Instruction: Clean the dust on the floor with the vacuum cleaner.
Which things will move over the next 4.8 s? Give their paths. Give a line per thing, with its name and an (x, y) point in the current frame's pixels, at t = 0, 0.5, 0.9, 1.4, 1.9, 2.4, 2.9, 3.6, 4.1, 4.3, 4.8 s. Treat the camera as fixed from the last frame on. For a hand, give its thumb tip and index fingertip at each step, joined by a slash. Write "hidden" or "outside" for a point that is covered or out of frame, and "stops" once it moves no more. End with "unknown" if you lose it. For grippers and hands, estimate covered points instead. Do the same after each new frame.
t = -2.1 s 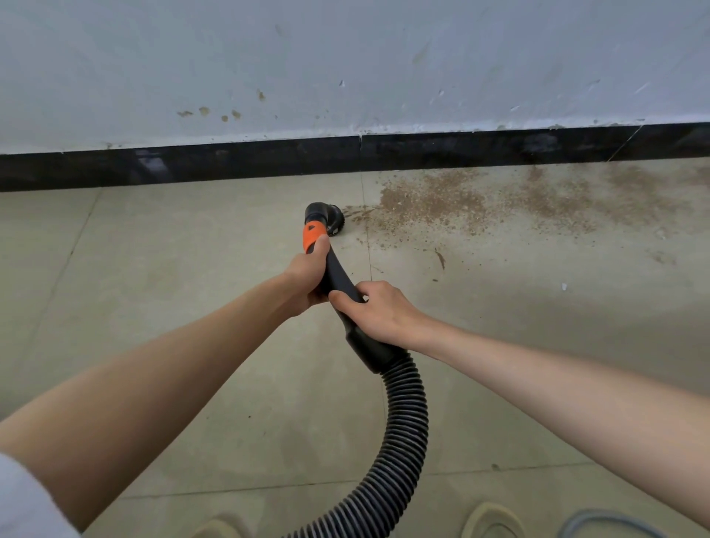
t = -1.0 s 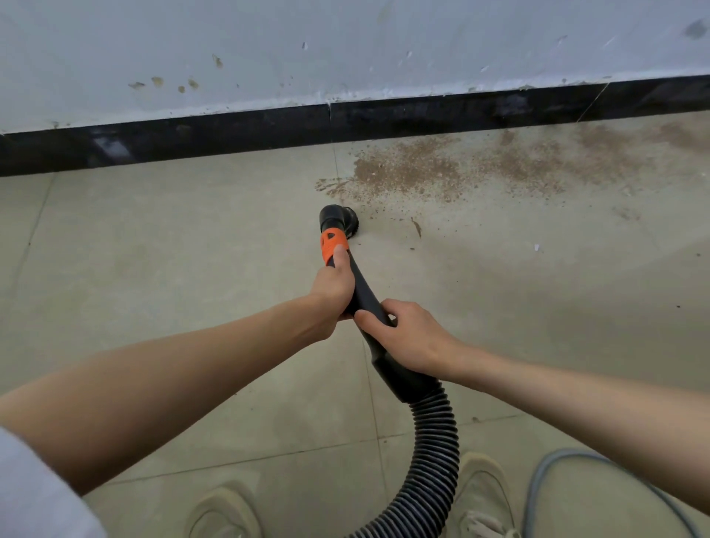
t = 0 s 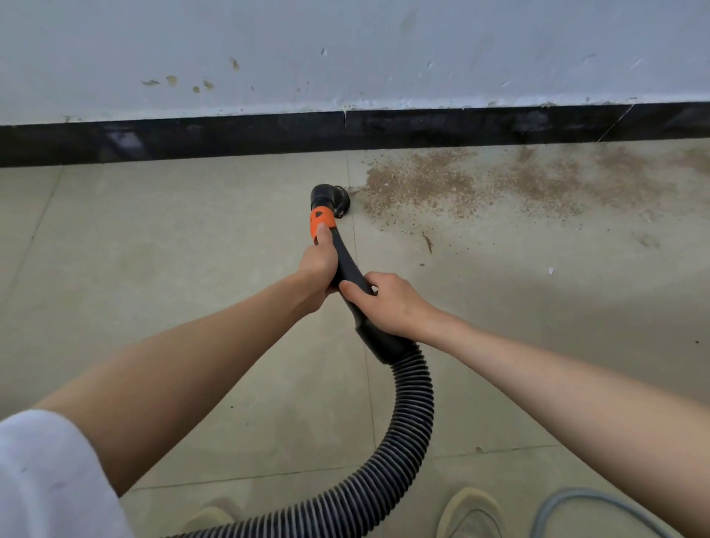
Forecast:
black vacuum hose with orange-banded handle and brush nozzle: (349, 273) (372, 249) (352, 233) (367, 201) (417, 204) (377, 220) (398, 230) (408, 225) (404, 243) (430, 237) (395, 228)
left hand: (322, 223)/(338, 250) (350, 202)/(364, 231) (325, 190)/(339, 218) (341, 167)/(357, 193) (395, 163)/(404, 195) (349, 179)/(352, 208) (375, 187)/(377, 216) (388, 184)/(390, 210) (382, 201)/(385, 227) (410, 191)/(412, 221) (371, 184)/(374, 211)
right hand: (339, 279)/(360, 302) (362, 253)/(382, 277) (340, 238)/(361, 257) (360, 206)/(378, 225) (414, 209)/(432, 225) (376, 222)/(391, 241) (394, 232)/(415, 253) (402, 227)/(422, 249) (400, 247)/(420, 269) (423, 239)/(441, 262) (391, 225)/(412, 248)

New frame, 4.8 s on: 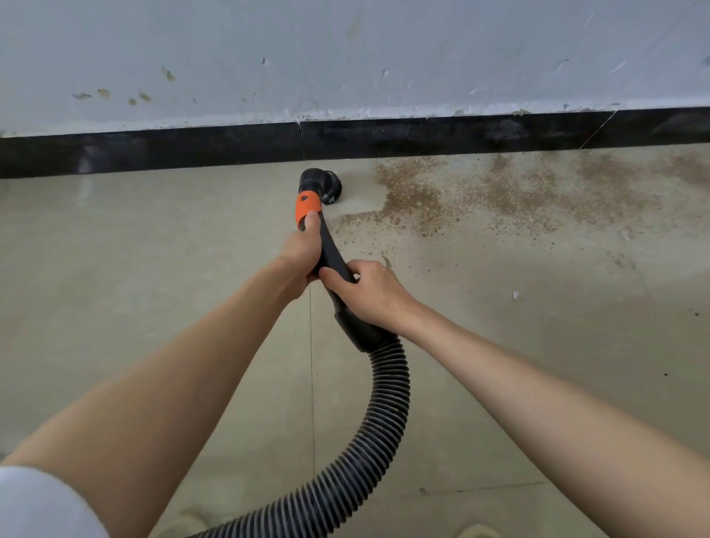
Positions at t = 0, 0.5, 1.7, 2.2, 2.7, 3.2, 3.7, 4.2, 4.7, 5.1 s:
black vacuum hose with orange-banded handle and brush nozzle: (334, 262) (317, 273) (344, 276) (373, 296) (412, 297) (433, 332) (292, 358) (364, 282) (406, 240) (407, 198)
left hand: (312, 211)/(321, 236) (293, 227)/(305, 257) (317, 230)/(328, 267) (343, 249)/(353, 283) (376, 245)/(387, 284) (398, 272)/(403, 315) (250, 303)/(272, 343) (317, 285)/(342, 309) (376, 228)/(404, 252) (385, 180)/(398, 213)
right hand: (321, 265)/(343, 290) (305, 275)/(320, 293) (333, 276)/(350, 296) (361, 296)/(382, 322) (403, 296)/(423, 320) (421, 339)/(442, 364) (275, 365)/(306, 390) (356, 296)/(373, 324) (398, 244)/(417, 268) (404, 198)/(430, 214)

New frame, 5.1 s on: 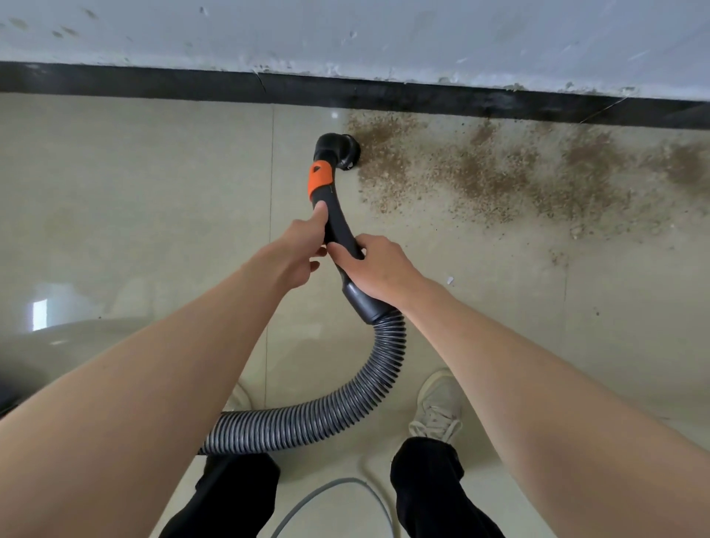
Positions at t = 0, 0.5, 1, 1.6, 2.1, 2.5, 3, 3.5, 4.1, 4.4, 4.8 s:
black vacuum hose with orange-banded handle and brush nozzle: (338, 231) (363, 200) (391, 211) (315, 234) (343, 241) (380, 248) (399, 244) (347, 262) (376, 277) (406, 262) (366, 273)
left hand: (324, 203)/(337, 229) (348, 165)/(357, 191) (379, 172)/(385, 196) (289, 191)/(305, 211) (321, 203)/(329, 212) (366, 206)/(370, 217) (398, 198)/(396, 211) (340, 218)/(349, 239) (371, 229)/(380, 250) (408, 215)/(413, 241) (356, 223)/(367, 247)
right hand: (329, 242)/(347, 264) (353, 210)/(365, 230) (382, 217)/(388, 236) (306, 248)/(324, 254) (338, 261)/(351, 262) (371, 263)/(381, 270) (385, 254)/(392, 264) (340, 278)/(349, 288) (366, 288)/(370, 310) (395, 270)/(400, 297) (357, 286)/(367, 309)

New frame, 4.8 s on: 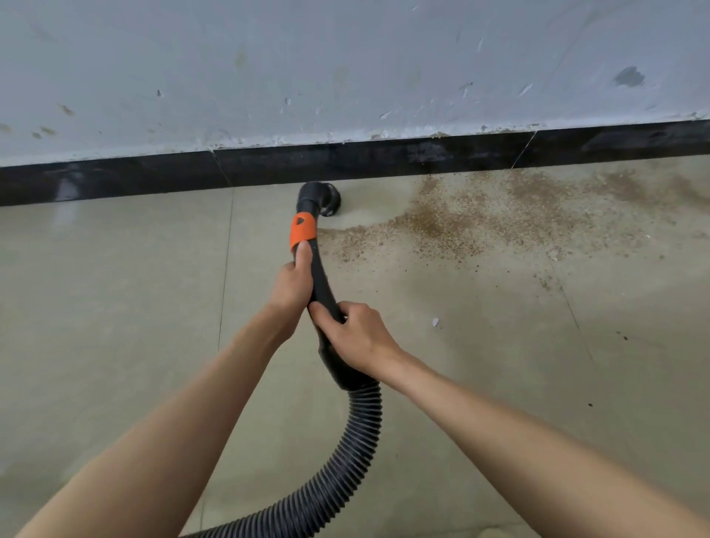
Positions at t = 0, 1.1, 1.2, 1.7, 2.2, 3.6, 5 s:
black vacuum hose with orange-banded handle and brush nozzle: (322, 293) (359, 290) (335, 290) (299, 266) (304, 387) (350, 434) (373, 485)
left hand: (305, 241)/(322, 271) (350, 238)/(362, 263) (322, 241)/(337, 266) (282, 224)/(294, 246) (287, 328)/(309, 353) (337, 364)/(352, 392) (360, 401)/(374, 441)
right hand: (309, 301)/(327, 333) (342, 293)/(360, 330) (320, 295)/(340, 331) (283, 272)/(303, 303) (287, 405)/(311, 427) (331, 454)/(352, 493) (351, 503)/outside

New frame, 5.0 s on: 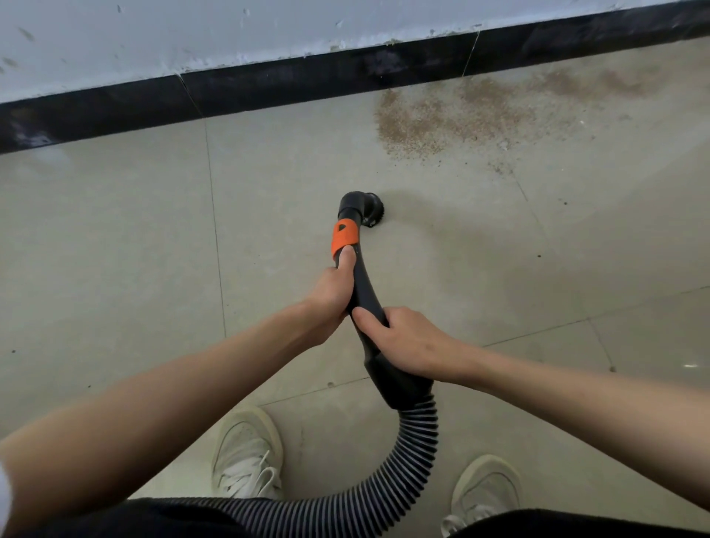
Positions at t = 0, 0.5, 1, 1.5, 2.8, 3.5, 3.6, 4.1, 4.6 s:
black vacuum hose with orange-banded handle and brush nozzle: (366, 300) (341, 235) (326, 198) outside hidden hidden hidden hidden hidden
left hand: (348, 248)/(364, 277) (331, 187)/(339, 221) (318, 156)/(324, 190) outside unknown
right hand: (350, 304)/(371, 340) (326, 238)/(347, 269) (309, 200)/(323, 220) outside unknown

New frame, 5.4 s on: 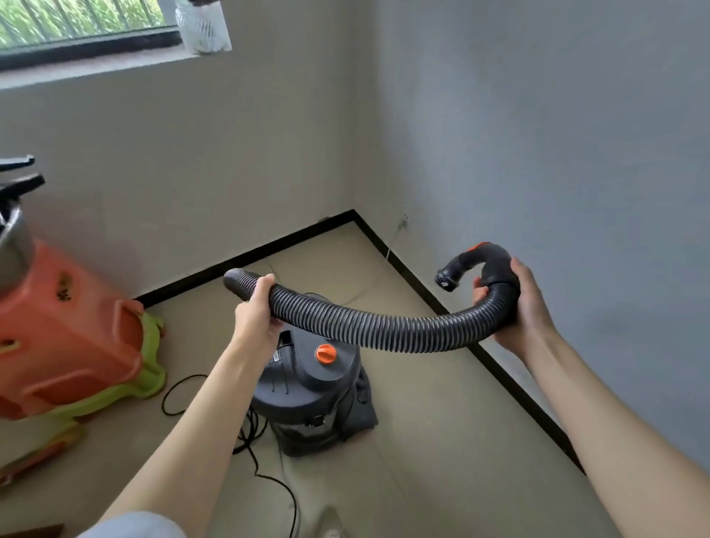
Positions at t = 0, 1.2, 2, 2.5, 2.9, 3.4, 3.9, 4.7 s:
black vacuum hose with orange-banded handle and brush nozzle: (499, 270) outside outside hidden hidden hidden outside outside
left hand: (277, 279)/(274, 294) outside outside unknown
right hand: (503, 257)/(481, 273) outside outside unknown

